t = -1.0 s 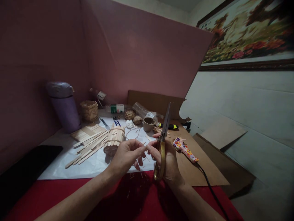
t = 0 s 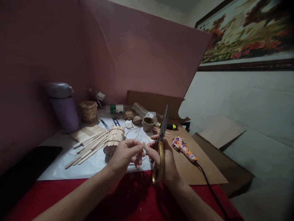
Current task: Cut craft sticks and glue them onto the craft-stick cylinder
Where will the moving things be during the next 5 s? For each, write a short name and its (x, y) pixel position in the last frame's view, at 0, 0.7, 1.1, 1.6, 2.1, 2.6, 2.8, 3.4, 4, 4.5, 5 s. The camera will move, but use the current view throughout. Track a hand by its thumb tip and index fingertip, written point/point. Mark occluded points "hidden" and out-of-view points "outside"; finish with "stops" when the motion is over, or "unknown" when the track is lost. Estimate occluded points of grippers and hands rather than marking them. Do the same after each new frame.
gold-handled scissors: (160, 139) (161, 140) (153, 147) (149, 155) (147, 156) (147, 156) (146, 156) (145, 157) (149, 157) stops
small craft-stick piece: (144, 144) (145, 145) (140, 145) (137, 137) stops
left hand: (147, 145)/(143, 150) (148, 145)/(143, 149) (143, 139)/(139, 143) (140, 136)/(137, 139) (140, 138)/(136, 142) (139, 137)/(135, 143) (139, 138)/(136, 142) (139, 138)/(134, 143) (141, 137)/(137, 143) stops
right hand: (144, 145)/(152, 139) (145, 146)/(152, 139) (150, 147)/(144, 147) (145, 163)/(141, 160) (146, 162)/(139, 162) (147, 162)/(138, 161) (146, 162)/(138, 162) (138, 164)/(139, 166) (152, 163)/(141, 165) (146, 164)/(142, 167) (151, 164)/(141, 165)

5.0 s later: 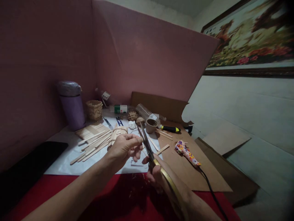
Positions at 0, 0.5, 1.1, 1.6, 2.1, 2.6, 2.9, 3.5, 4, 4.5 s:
right hand: (156, 165)/(145, 165) (148, 164)/(145, 168) (149, 166)/(145, 168) (148, 164)/(145, 170) (154, 166)/(146, 168) (151, 167)/(148, 171) (151, 166)/(147, 170) (148, 167)/(145, 172) (153, 168)/(147, 170) (151, 169)/(148, 172)

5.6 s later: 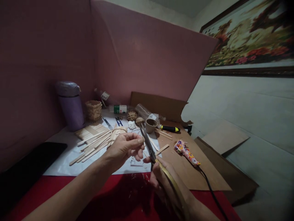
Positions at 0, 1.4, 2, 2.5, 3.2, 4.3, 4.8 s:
craft-stick cylinder: (118, 133) (118, 133) (126, 137) (136, 135) (140, 132) (135, 137) (136, 139)
small craft-stick piece: (144, 140) (137, 133) (134, 137) (143, 132) (145, 126) (138, 135) (142, 132)
left hand: (146, 139)/(143, 145) (120, 122)/(118, 123) (127, 125)/(124, 131) (132, 125)/(138, 128) (138, 126)/(141, 124) (134, 132)/(138, 125) (136, 133)/(139, 130)

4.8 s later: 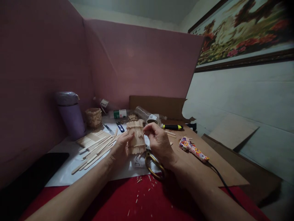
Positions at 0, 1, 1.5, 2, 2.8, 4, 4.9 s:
craft-stick cylinder: (136, 137) (133, 136) (134, 136) (138, 142) (140, 144) (139, 141) (138, 140)
left hand: (136, 133)/(140, 130) (133, 130)/(136, 129) (134, 130)/(138, 131) (139, 134)/(144, 135) (143, 141)/(146, 135) (141, 135)/(143, 135) (141, 132)/(141, 133)
right hand: (147, 132)/(144, 133) (161, 166)/(161, 171) (161, 163)/(158, 164) (145, 132)/(141, 133) (147, 136)/(141, 137) (145, 139)/(140, 137) (145, 144)/(140, 136)

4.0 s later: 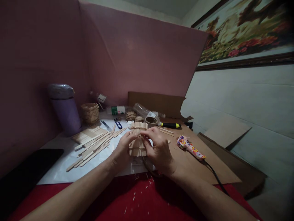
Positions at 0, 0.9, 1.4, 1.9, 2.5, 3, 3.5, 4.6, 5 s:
left hand: (140, 133)/(142, 132) (140, 129)/(139, 130) (140, 132)/(140, 130) (137, 131)/(139, 129) (139, 132)/(140, 128) (139, 132)/(140, 128) (138, 132)/(140, 126) (137, 130)/(144, 128) (141, 133)/(143, 128)
right hand: (144, 137)/(139, 135) (144, 142)/(139, 134) (145, 144)/(138, 136) (145, 136)/(146, 129) (136, 144)/(143, 127) (137, 144)/(143, 127) (136, 143)/(143, 127) (140, 137)/(143, 130) (140, 138)/(143, 130)

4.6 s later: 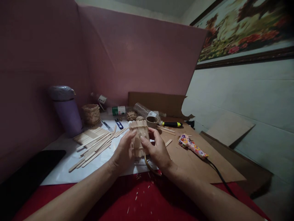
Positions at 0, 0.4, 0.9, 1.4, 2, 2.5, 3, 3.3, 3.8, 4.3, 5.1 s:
left hand: (138, 130)/(145, 127) (142, 132)/(143, 127) (142, 133)/(144, 128) (141, 132)/(144, 128) (139, 132)/(146, 130) (141, 133)/(143, 130) (141, 132)/(142, 130) (142, 133)/(143, 130) (143, 133)/(142, 129) (138, 130)/(147, 129) (142, 133)/(143, 130)

